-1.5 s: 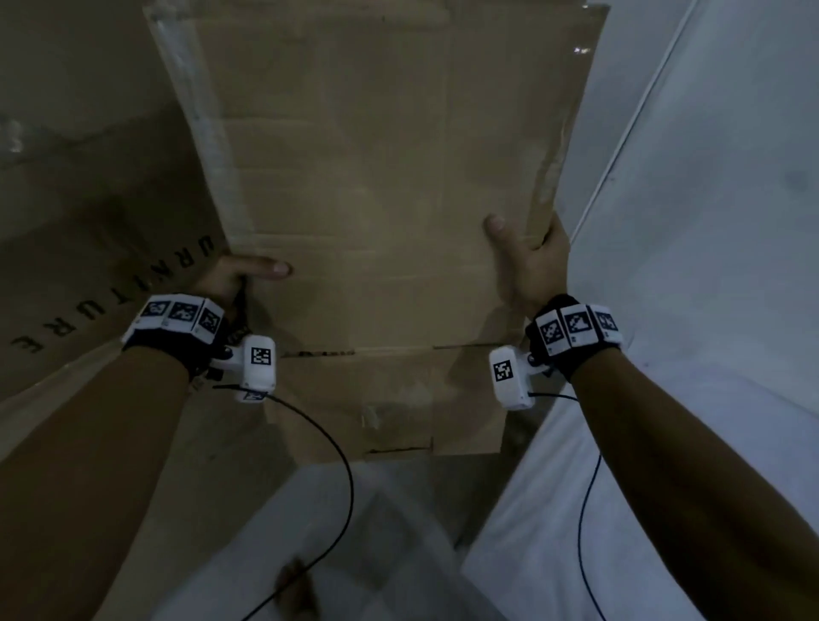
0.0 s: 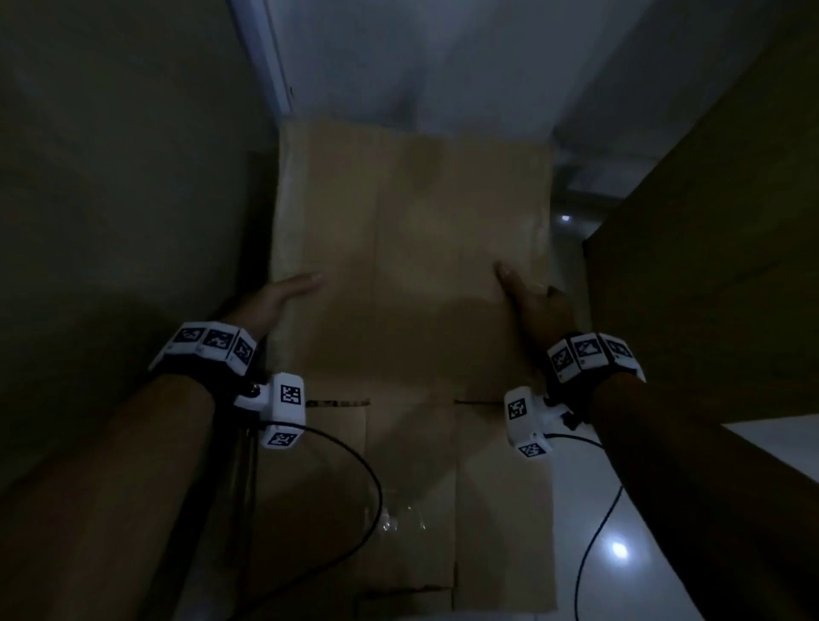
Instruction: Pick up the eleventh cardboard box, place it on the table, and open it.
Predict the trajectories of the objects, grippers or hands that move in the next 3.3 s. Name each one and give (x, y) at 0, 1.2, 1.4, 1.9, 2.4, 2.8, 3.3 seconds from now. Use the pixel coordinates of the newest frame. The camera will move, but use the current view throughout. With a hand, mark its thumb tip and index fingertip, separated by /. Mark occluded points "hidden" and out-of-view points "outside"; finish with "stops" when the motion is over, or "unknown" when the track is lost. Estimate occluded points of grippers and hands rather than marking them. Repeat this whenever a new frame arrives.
flattened brown cardboard box: (409, 352) (406, 376) (407, 368) (408, 329) (383, 333) (364, 333) (372, 321)
left hand: (328, 274)/(330, 288) (347, 580)/(382, 469) (353, 565)/(382, 459) (374, 494)/(380, 403) (348, 504)/(352, 406) (335, 498)/(334, 403) (332, 473)/(349, 389)
right hand: (500, 261)/(516, 284) (416, 556)/(442, 453) (458, 610)/(432, 489) (429, 513)/(423, 427) (451, 392)/(474, 368) (435, 389)/(474, 352) (424, 476)/(396, 406)

